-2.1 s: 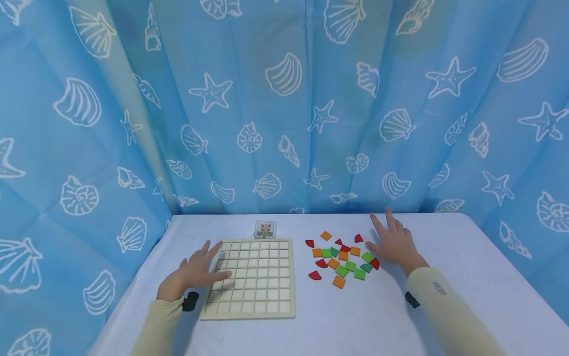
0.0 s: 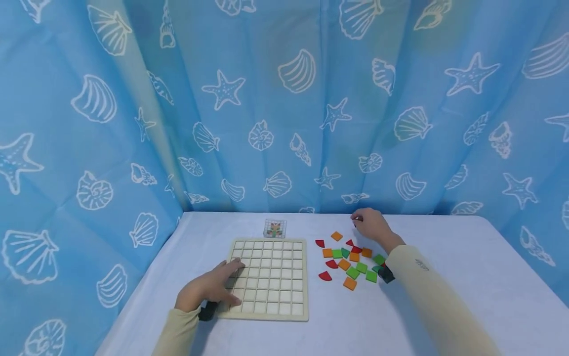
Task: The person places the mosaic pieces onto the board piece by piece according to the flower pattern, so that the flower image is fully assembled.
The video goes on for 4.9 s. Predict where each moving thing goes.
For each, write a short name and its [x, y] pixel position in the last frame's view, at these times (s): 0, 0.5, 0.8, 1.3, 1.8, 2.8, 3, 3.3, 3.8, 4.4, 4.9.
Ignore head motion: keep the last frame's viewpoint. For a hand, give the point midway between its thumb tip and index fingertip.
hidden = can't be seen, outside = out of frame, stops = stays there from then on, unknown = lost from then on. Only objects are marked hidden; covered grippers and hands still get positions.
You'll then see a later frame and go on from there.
red quarter-circle tile: [355, 219] [318, 225] [299, 236] [282, 246] [276, 252] stops
right hand: [353, 219] [319, 223] [303, 233] [286, 239] [280, 246] [281, 250] [281, 250] [281, 249] [278, 248] [280, 239] [302, 231]

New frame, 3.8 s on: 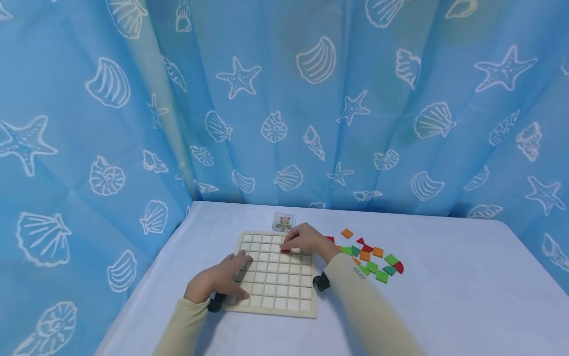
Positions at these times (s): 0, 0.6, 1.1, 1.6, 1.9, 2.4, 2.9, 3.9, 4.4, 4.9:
small red triangle tile: [361, 240] [361, 240] [361, 240] [361, 240] [361, 240] [361, 240] [361, 241] [359, 240] [354, 225] [331, 219]
right hand: [287, 243] [289, 234] [312, 227] [333, 225] [343, 224] [356, 232] [359, 234] [360, 237] [353, 227] [330, 219]

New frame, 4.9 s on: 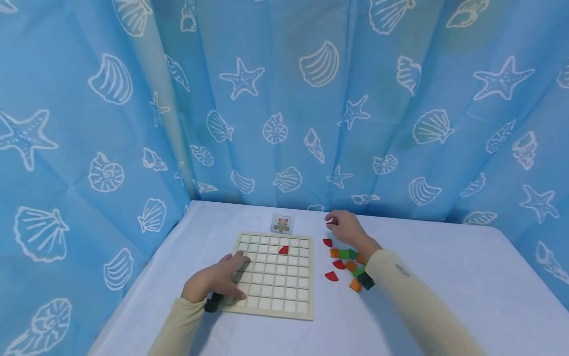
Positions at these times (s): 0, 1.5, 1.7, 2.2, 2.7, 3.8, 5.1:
small red triangle tile: [329, 222] [274, 239] [272, 241] [271, 245] stops
right hand: [328, 221] [278, 239] [277, 242] [275, 245] [275, 245] [283, 238] [329, 237]

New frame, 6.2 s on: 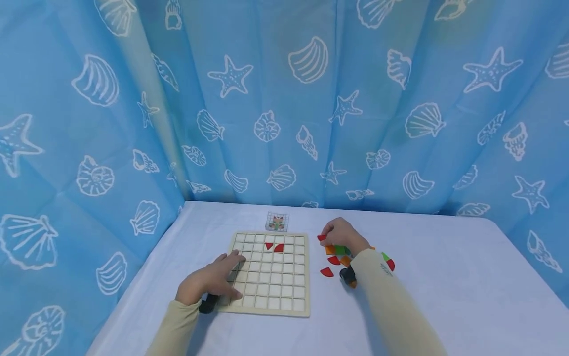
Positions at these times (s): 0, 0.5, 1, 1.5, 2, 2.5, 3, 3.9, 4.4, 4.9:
red quarter-circle tile: [322, 237] [321, 238] [322, 236] [321, 221] [312, 221] [302, 226] [295, 226] [269, 235] [261, 241] [257, 246]
right hand: [325, 237] [325, 237] [326, 236] [321, 221] [312, 221] [304, 224] [296, 224] [274, 232] [265, 238] [263, 242]

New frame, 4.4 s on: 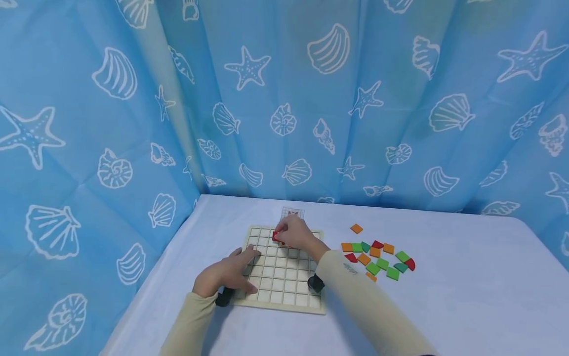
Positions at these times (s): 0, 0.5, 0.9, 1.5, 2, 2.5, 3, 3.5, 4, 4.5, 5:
right hand: [280, 233] [278, 237] [279, 234] [285, 238] [284, 238] [297, 223] [346, 219] [381, 226] [386, 237] [386, 245] [390, 240]

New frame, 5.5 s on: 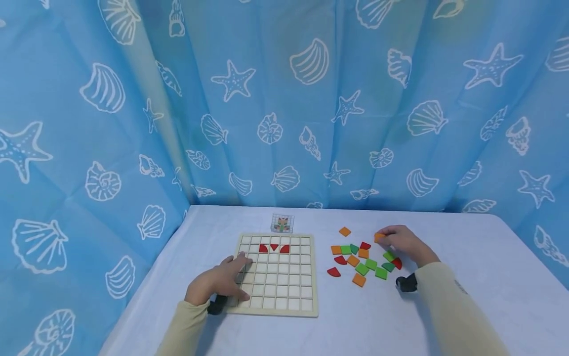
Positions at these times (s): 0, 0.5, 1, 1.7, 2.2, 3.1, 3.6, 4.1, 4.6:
orange square tile: [379, 237] [380, 235] [383, 217] [350, 215] [337, 213] [290, 226] [275, 234] [262, 244] [260, 253]
right hand: [380, 236] [377, 233] [379, 220] [348, 217] [334, 214] [290, 224] [277, 231] [267, 238] [265, 248]

